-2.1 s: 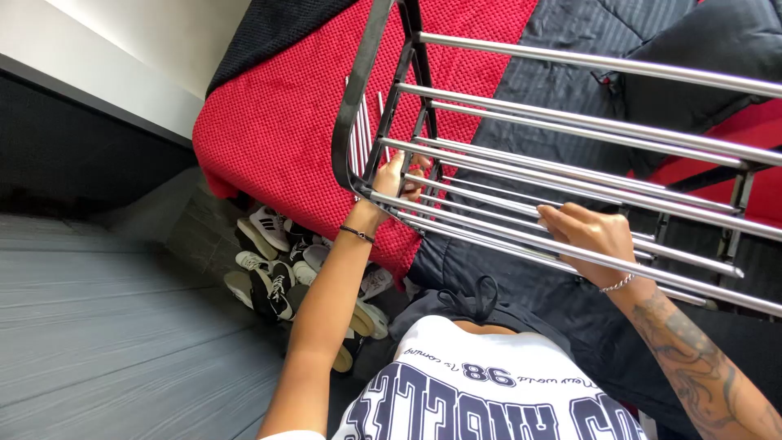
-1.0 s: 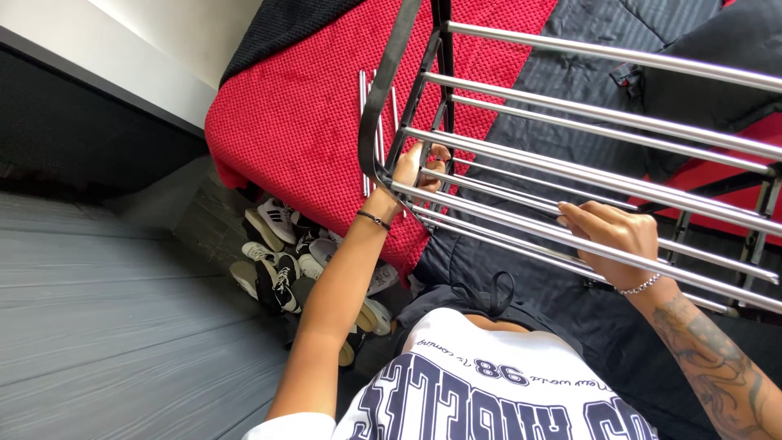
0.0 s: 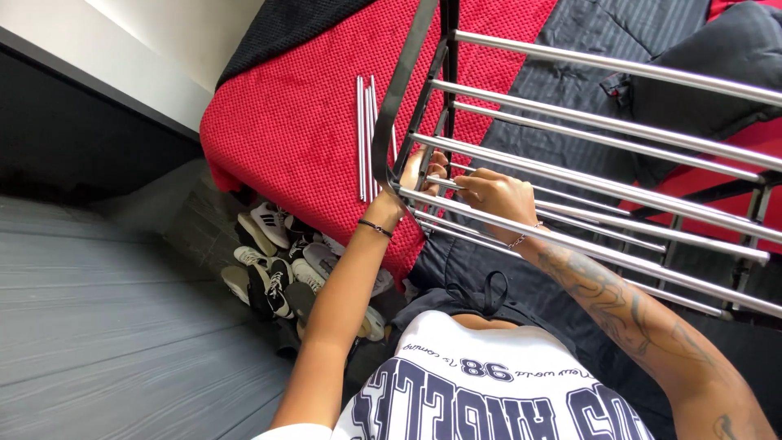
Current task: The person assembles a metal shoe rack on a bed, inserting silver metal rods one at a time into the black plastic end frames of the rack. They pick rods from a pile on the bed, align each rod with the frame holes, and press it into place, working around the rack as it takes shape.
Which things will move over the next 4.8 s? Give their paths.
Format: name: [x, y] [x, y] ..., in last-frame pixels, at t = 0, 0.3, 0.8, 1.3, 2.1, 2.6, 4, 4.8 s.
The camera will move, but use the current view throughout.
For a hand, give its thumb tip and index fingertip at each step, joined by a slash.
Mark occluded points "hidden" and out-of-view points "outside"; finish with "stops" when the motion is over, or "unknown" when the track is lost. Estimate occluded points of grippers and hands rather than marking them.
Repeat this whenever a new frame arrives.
metal shoe rack with black end frames: [593, 171] [599, 168] [599, 172] [593, 180] [585, 195] [599, 242] [514, 185] [507, 180]
silver metal rod: [593, 218] [592, 222] [594, 221] [590, 239] [569, 237] [594, 259] [507, 216] [508, 216]
left hand: [415, 149]/[436, 164] [415, 152]/[435, 168] [413, 155]/[430, 171] [422, 149]/[438, 167] [399, 186]/[406, 188] [437, 301]/[433, 307] [672, 266]/[674, 268] [672, 265]/[673, 270]
right hand: [463, 194]/[457, 186] [463, 191]/[456, 182] [468, 191]/[459, 188] [461, 209]/[460, 202] [458, 207]/[455, 217] [662, 289]/[671, 271] [708, 256]/[694, 252] [688, 258]/[673, 260]

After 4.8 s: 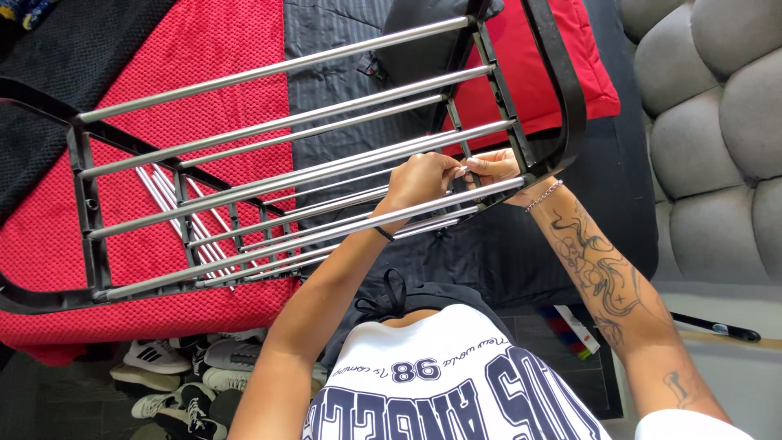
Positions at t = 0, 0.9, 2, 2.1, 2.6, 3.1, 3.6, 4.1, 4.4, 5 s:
metal shoe rack with black end frames: [312, 177] [311, 172] [303, 170] [302, 170] [313, 164] [364, 149] [366, 160] [375, 169] [370, 173] [318, 207]
silver metal rod: [328, 207] [328, 207] [327, 204] [326, 205] [337, 201] [314, 191] stops
left hand: [455, 172]/[462, 174] [455, 170]/[461, 175] [445, 167]/[448, 175] [447, 168]/[449, 177] [457, 170]/[456, 173] [163, 326]/[174, 333] [175, 206]/[158, 177] [169, 201]/[185, 178] [157, 199]/[192, 179] [165, 190]/[191, 199]
right hand: [471, 158]/[466, 165] [471, 157]/[468, 165] [467, 144]/[457, 160] [466, 144]/[457, 160] [461, 144]/[458, 159] [492, 100]/[473, 117] [510, 101]/[485, 121] [517, 97]/[499, 112] [509, 97]/[484, 114] [445, 120]/[428, 134]

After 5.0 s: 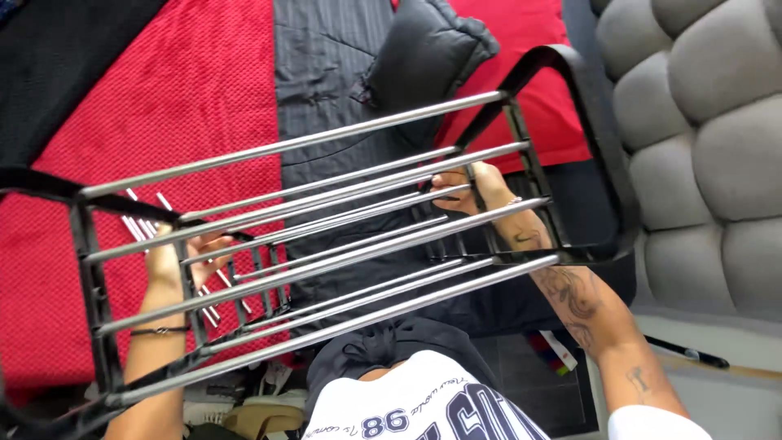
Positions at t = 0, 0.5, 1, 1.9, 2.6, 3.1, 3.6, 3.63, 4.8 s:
metal shoe rack with black end frames: [330, 238] [320, 239] [319, 240] [318, 218] [321, 220] [320, 219] [325, 210] [327, 208] [388, 194]
left hand: [163, 216]/[192, 226] [156, 213]/[190, 225] [157, 215]/[191, 222] [165, 209]/[184, 212] [175, 217]/[184, 216] [182, 214]/[184, 209] [182, 213]/[190, 208] [182, 214]/[190, 211] [227, 281]/[230, 275]
right hand: [463, 156]/[443, 168] [464, 154]/[445, 170] [472, 167]/[462, 183] [469, 170]/[463, 179] [483, 157]/[454, 174] [478, 160]/[452, 178] [478, 160]/[452, 175] [480, 159]/[453, 174] [501, 155]/[496, 160]

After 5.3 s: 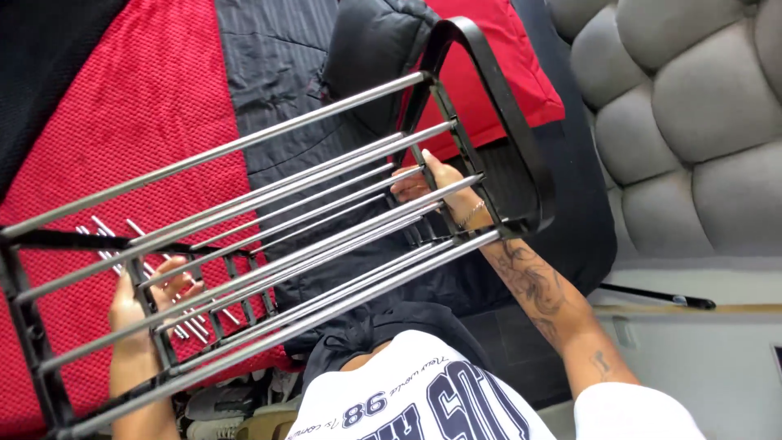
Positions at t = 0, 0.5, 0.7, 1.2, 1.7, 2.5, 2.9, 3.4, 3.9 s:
metal shoe rack with black end frames: [281, 244] [292, 241] [295, 215] [295, 217] [275, 235] [283, 243] [249, 221] stops
silver metal rod: hidden hidden hidden hidden hidden hidden [188, 278] [186, 251] [184, 245]
left hand: [120, 268]/[147, 249] [115, 281]/[145, 278] [141, 275]/[167, 288] [166, 293]/[161, 276] [94, 278]/[130, 257] [143, 294]/[137, 269] [207, 324]/[207, 314] [258, 359]/[260, 353] [258, 413]/[263, 405]
right hand: [427, 152]/[401, 181] [435, 161]/[409, 182] [453, 161]/[444, 157] [439, 152]/[426, 160] [438, 149]/[411, 156] [414, 182]/[392, 146] [469, 251]/[464, 252] [267, 306]/[266, 295] [261, 284]/[249, 272]

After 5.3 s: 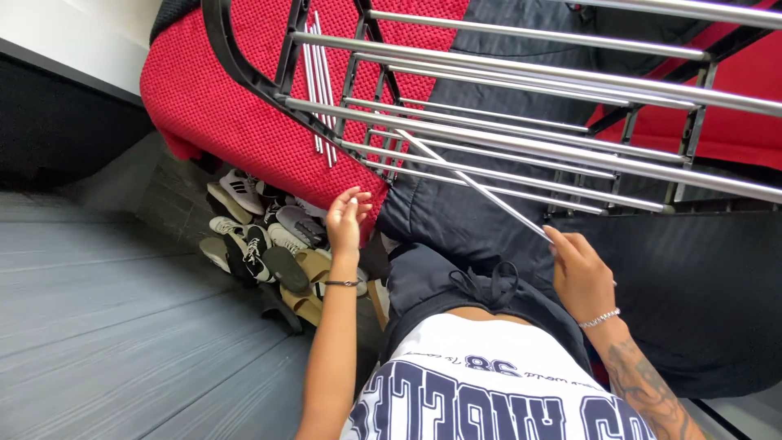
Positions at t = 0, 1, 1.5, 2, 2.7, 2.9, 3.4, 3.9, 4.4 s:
metal shoe rack with black end frames: [513, 110] [513, 110] [513, 110] [513, 110] [530, 100] [548, 91] [543, 89] [534, 82] [520, 100]
silver metal rod: [474, 186] [490, 226] [522, 206] [512, 198] [484, 177] stops
silver metal rod: hidden hidden hidden hidden hidden [507, 166] [500, 166] [495, 168] [489, 192]
left hand: [354, 201]/[358, 188] [374, 220]/[371, 213] [370, 227]/[370, 220] [347, 155]/[345, 147] [390, 148]/[391, 149] [394, 145]/[389, 143] [384, 135]/[386, 147] [380, 137]/[381, 153] [368, 169]/[373, 160]
right hand: [556, 251]/[546, 230] [524, 253]/[520, 245] [523, 233]/[524, 219] [436, 149]/[432, 137] [440, 149]/[436, 140] [451, 143]/[452, 144] [432, 153]/[428, 151] [429, 154]/[428, 154] [413, 176]/[413, 181]

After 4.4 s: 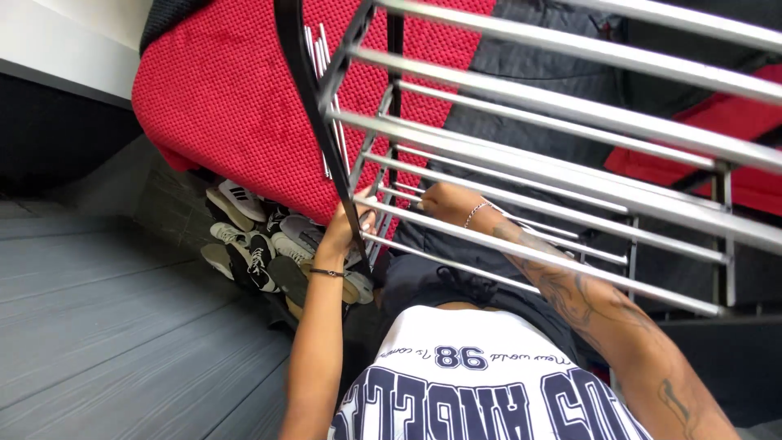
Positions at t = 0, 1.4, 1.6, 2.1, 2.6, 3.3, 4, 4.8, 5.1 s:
metal shoe rack with black end frames: [544, 171] [534, 192] [545, 186] [542, 193] [540, 199] [529, 198] [531, 199] [552, 198] [540, 198]
silver metal rod: [501, 225] [499, 224] [479, 226] [471, 224] [472, 228] [498, 238] [495, 226] [469, 219] [457, 237]
left hand: [373, 200]/[379, 189] [375, 209]/[373, 192] [357, 191]/[361, 195] [355, 188]/[363, 193] [356, 192]/[363, 197] [363, 192]/[369, 191] [364, 188]/[373, 194] [352, 177]/[360, 190] [347, 177]/[356, 190]
right hand: [421, 206]/[421, 209] [379, 206]/[386, 209] [364, 215]/[365, 209] [355, 193]/[364, 207] [364, 211]/[369, 215] [400, 225]/[395, 224] [397, 224]/[392, 225] [401, 222]/[400, 228] [438, 235]/[439, 231]

